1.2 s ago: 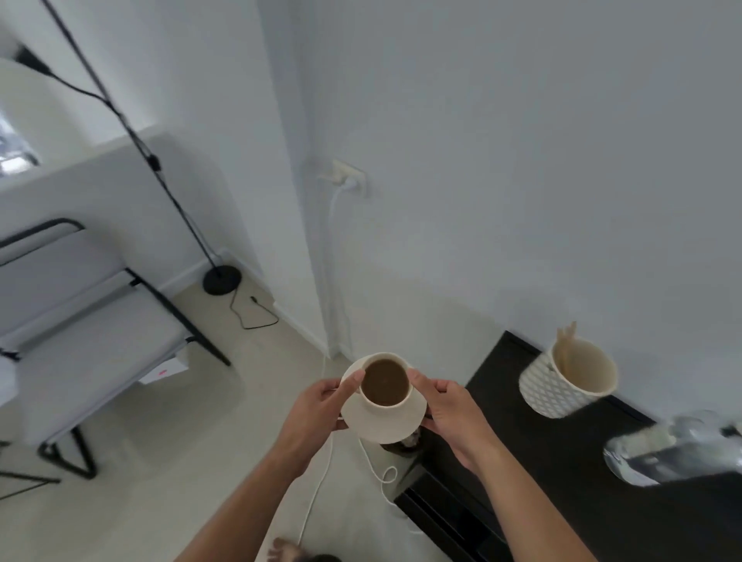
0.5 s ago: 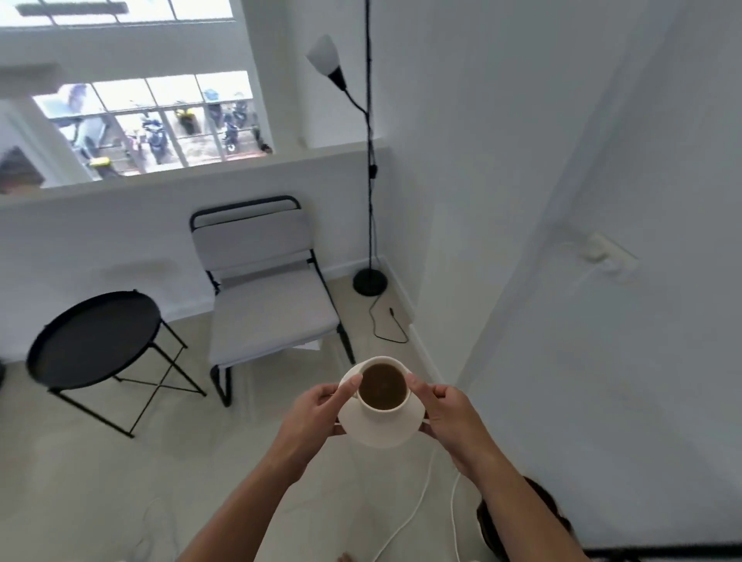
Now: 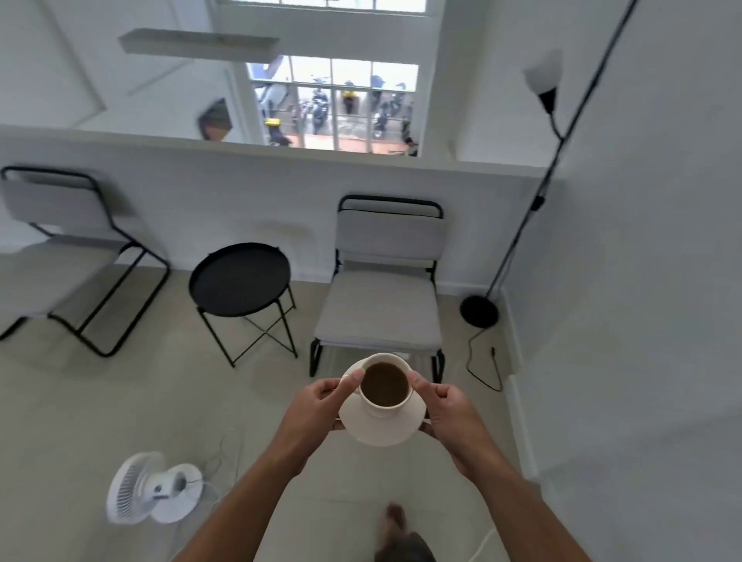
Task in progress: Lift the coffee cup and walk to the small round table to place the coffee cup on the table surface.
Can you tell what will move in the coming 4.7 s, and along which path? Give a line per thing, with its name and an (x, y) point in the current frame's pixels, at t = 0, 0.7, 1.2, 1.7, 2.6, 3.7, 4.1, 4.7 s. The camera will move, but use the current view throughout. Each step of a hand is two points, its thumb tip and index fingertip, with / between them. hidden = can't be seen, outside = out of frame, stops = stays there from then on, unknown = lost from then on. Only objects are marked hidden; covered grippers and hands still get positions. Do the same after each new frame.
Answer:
white coffee cup with saucer: (384, 395) (293, 300) (250, 259) (221, 232) (212, 213) (234, 264) stops
left hand: (359, 369)/(360, 384) (262, 285)/(270, 302) (222, 244)/(230, 264) (196, 214)/(203, 234) (195, 201)/(198, 219) (226, 264)/(224, 264) (226, 263)/(227, 267) (224, 255)/(221, 270)
right hand: (408, 372)/(406, 395) (305, 272)/(314, 296) (261, 237)/(275, 258) (232, 216)/(249, 235) (221, 203)/(233, 213) (243, 261)/(243, 260) (241, 262)/(245, 269) (241, 255)/(252, 263)

